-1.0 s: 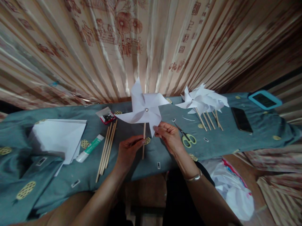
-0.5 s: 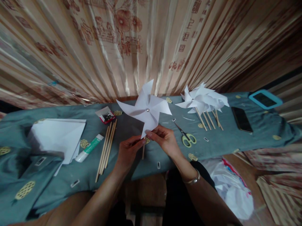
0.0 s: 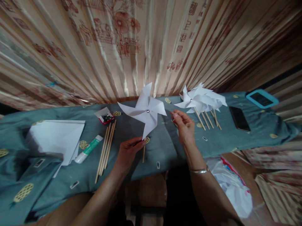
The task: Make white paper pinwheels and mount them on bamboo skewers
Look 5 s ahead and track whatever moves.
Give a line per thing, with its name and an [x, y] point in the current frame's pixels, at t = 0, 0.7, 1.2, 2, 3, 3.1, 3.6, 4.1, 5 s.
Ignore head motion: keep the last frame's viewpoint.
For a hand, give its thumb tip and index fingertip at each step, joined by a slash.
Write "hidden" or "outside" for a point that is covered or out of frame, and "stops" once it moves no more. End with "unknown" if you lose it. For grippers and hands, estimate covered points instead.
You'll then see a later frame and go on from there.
white paper pinwheel on a bamboo skewer: [148, 111] [140, 106] [148, 107] [151, 109] [149, 109] [149, 109] [152, 110] [150, 109] [150, 109]
left hand: [148, 143]/[145, 139] [143, 139]/[140, 135] [147, 143]/[145, 140] stops
right hand: [174, 113]/[174, 112] [136, 155]/[142, 158] [174, 113]/[174, 115] [164, 116]/[166, 115] [145, 132]/[148, 134] [145, 132]/[149, 135] [168, 112]/[168, 108] [164, 115]/[166, 113] [158, 123]/[157, 122]

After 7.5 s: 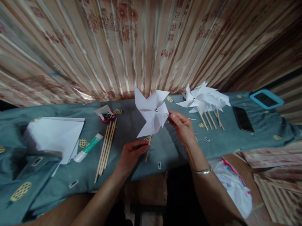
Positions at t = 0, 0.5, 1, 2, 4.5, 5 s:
white paper pinwheel on a bamboo skewer: [156, 110] [154, 110] [154, 110] hidden [188, 101] [188, 101]
left hand: [151, 147]/[149, 143] [150, 146]/[149, 142] [150, 146]/[149, 142] [152, 146]/[149, 139] [155, 183]/[162, 184] [153, 182]/[163, 179]
right hand: [171, 114]/[168, 112] [167, 120]/[166, 118] [162, 124]/[161, 123] unknown

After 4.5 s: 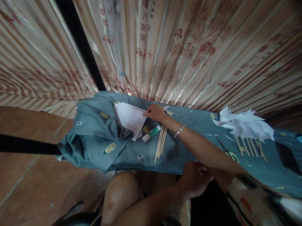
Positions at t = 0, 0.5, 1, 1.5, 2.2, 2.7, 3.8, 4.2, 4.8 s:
square sheet of white paper: [132, 118] [132, 116] [144, 100] [196, 137] [203, 143] [191, 141] [190, 141] [191, 141] [194, 142]
right hand: [144, 114]/[147, 115] [145, 110]/[145, 113] [167, 97]/[164, 103] [215, 141]/[212, 140] [206, 146]/[202, 145] [194, 138]/[193, 137] [194, 137]/[193, 135] [194, 149]/[196, 137] [210, 153]/[214, 141]

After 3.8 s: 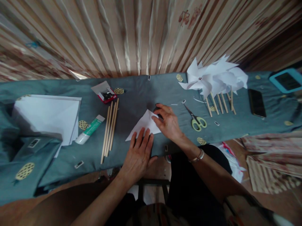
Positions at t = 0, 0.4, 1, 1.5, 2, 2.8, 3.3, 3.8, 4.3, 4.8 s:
square sheet of white paper: [146, 124] [146, 124] [150, 123] [150, 125] [151, 126] [159, 110] [158, 129] [159, 128] [155, 119] [155, 126]
left hand: [156, 154]/[153, 135] [157, 154]/[153, 136] [158, 154]/[152, 135] [146, 156]/[143, 137] [141, 158]/[139, 139] [138, 158]/[135, 140] [153, 134]/[152, 124] [151, 141]/[153, 136] [144, 136]/[151, 131] [144, 134]/[153, 128]
right hand: [153, 117]/[152, 114] [152, 132]/[154, 116] [173, 128]/[177, 114] [175, 128]/[175, 116] [179, 125]/[175, 114] [181, 118]/[181, 109] [183, 125]/[182, 118] [177, 108]/[170, 110] [161, 130]/[159, 127] [161, 133]/[161, 130]

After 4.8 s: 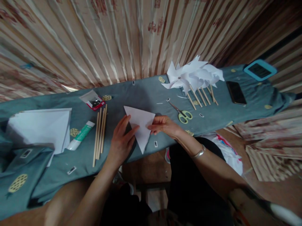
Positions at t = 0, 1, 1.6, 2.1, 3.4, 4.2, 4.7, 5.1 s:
square sheet of white paper: [141, 125] [142, 126] [140, 127] [129, 129] [136, 134] [134, 134] [132, 135] [131, 134]
left hand: [132, 134]/[139, 127] [135, 137]/[141, 133] [149, 146]/[131, 118] [123, 136]/[93, 120] [129, 150]/[133, 144] [130, 150]/[129, 138] [124, 148]/[126, 139] [124, 146]/[124, 138]
right hand: [146, 129]/[148, 128] [157, 120]/[149, 118] [149, 124]/[142, 122] [144, 146]/[137, 133] [152, 141]/[147, 136] [147, 134]/[148, 137] [139, 127]/[140, 128] [139, 126]/[140, 128]

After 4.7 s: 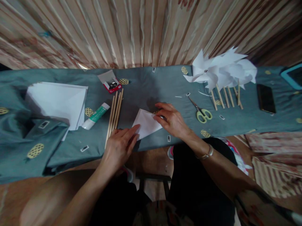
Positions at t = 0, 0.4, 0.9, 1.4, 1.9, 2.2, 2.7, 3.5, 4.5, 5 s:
left hand: [137, 135]/[139, 127] [138, 134]/[138, 126] [153, 146]/[153, 129] [153, 146]/[152, 129] [153, 146]/[152, 129] [153, 146]/[152, 129] [153, 147]/[152, 130] [151, 146]/[151, 129] [130, 155]/[137, 141] [122, 162]/[127, 148]
right hand: [154, 117]/[154, 118] [153, 116]/[154, 118] [153, 114]/[153, 118] [154, 113]/[153, 117] [153, 113]/[153, 116] [153, 113]/[153, 116] [154, 129]/[155, 113] [175, 118]/[178, 104] [158, 126]/[162, 109] [158, 126]/[160, 112]

